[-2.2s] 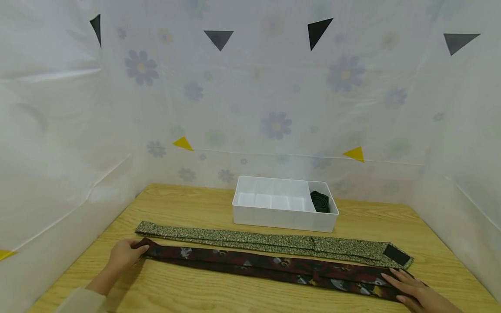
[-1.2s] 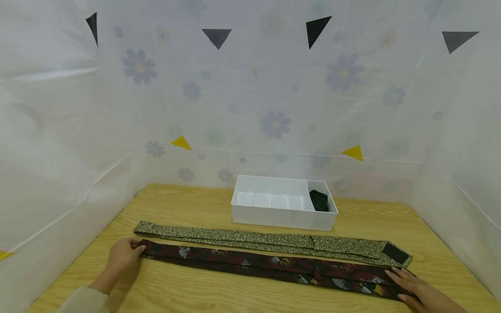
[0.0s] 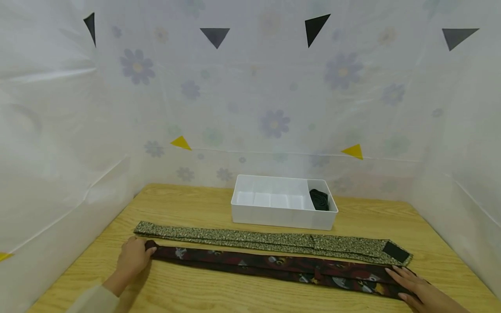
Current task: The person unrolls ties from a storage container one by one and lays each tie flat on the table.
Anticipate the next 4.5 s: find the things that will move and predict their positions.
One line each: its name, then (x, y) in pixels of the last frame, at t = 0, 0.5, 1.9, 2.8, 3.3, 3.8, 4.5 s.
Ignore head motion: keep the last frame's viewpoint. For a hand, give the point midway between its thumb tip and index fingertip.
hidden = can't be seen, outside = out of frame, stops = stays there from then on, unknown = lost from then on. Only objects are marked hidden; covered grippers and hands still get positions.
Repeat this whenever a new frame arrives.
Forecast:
left hand: (152, 247) (141, 244) (132, 239) (193, 209) (227, 208) (256, 207) (269, 207)
right hand: (392, 280) (392, 281) (389, 276) (349, 219) (340, 209) (329, 200) (321, 194)

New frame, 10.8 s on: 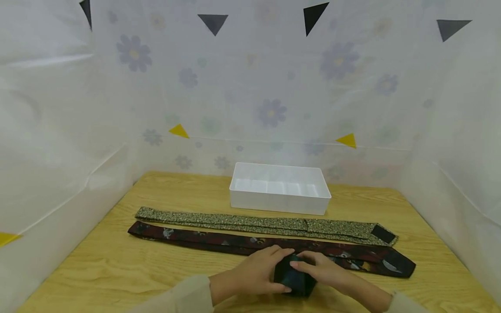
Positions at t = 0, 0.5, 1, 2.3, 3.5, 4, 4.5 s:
green and navy striped tie: (294, 276) (291, 279) (279, 279) (269, 278) (262, 277) (256, 276) (251, 275)
left hand: (295, 270) (292, 274) (280, 276) (257, 274) (238, 271) (225, 266) (213, 267)
right hand: (296, 260) (300, 269) (291, 282) stops

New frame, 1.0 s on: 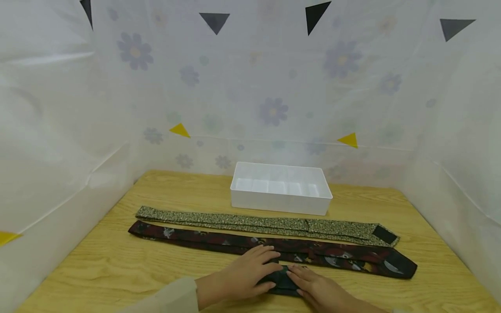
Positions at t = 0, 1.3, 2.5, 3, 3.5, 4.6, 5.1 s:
green and navy striped tie: (280, 280) (270, 279) (263, 278) (257, 276) (252, 276) stops
left hand: (281, 276) (258, 274) (239, 271) (226, 266) (214, 267) (198, 263) (196, 261)
right hand: (292, 283) (291, 284) (291, 285) (290, 285) (291, 285) (296, 286) (304, 287)

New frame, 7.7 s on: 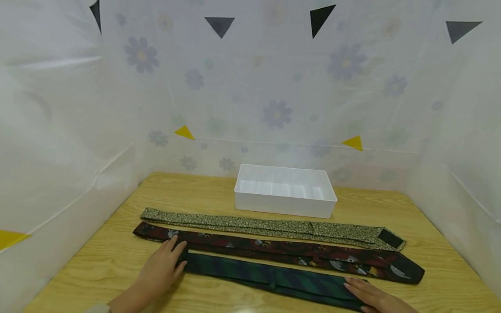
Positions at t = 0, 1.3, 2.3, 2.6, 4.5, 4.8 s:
left hand: (189, 254) (182, 253) (177, 253) (171, 256) (143, 245) (140, 248)
right hand: (352, 296) (375, 299) (363, 297) (368, 299) (385, 299) unknown

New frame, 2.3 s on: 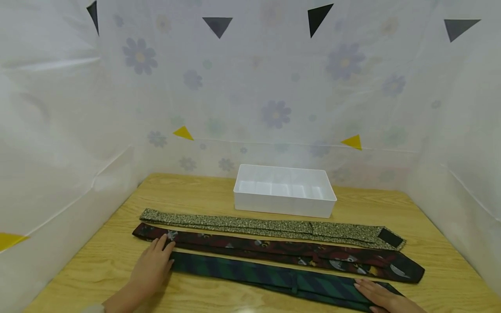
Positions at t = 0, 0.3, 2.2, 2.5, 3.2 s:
left hand: (176, 254) (170, 257) (142, 246) (139, 249) (132, 247)
right hand: (362, 297) (368, 298) (386, 298) unknown

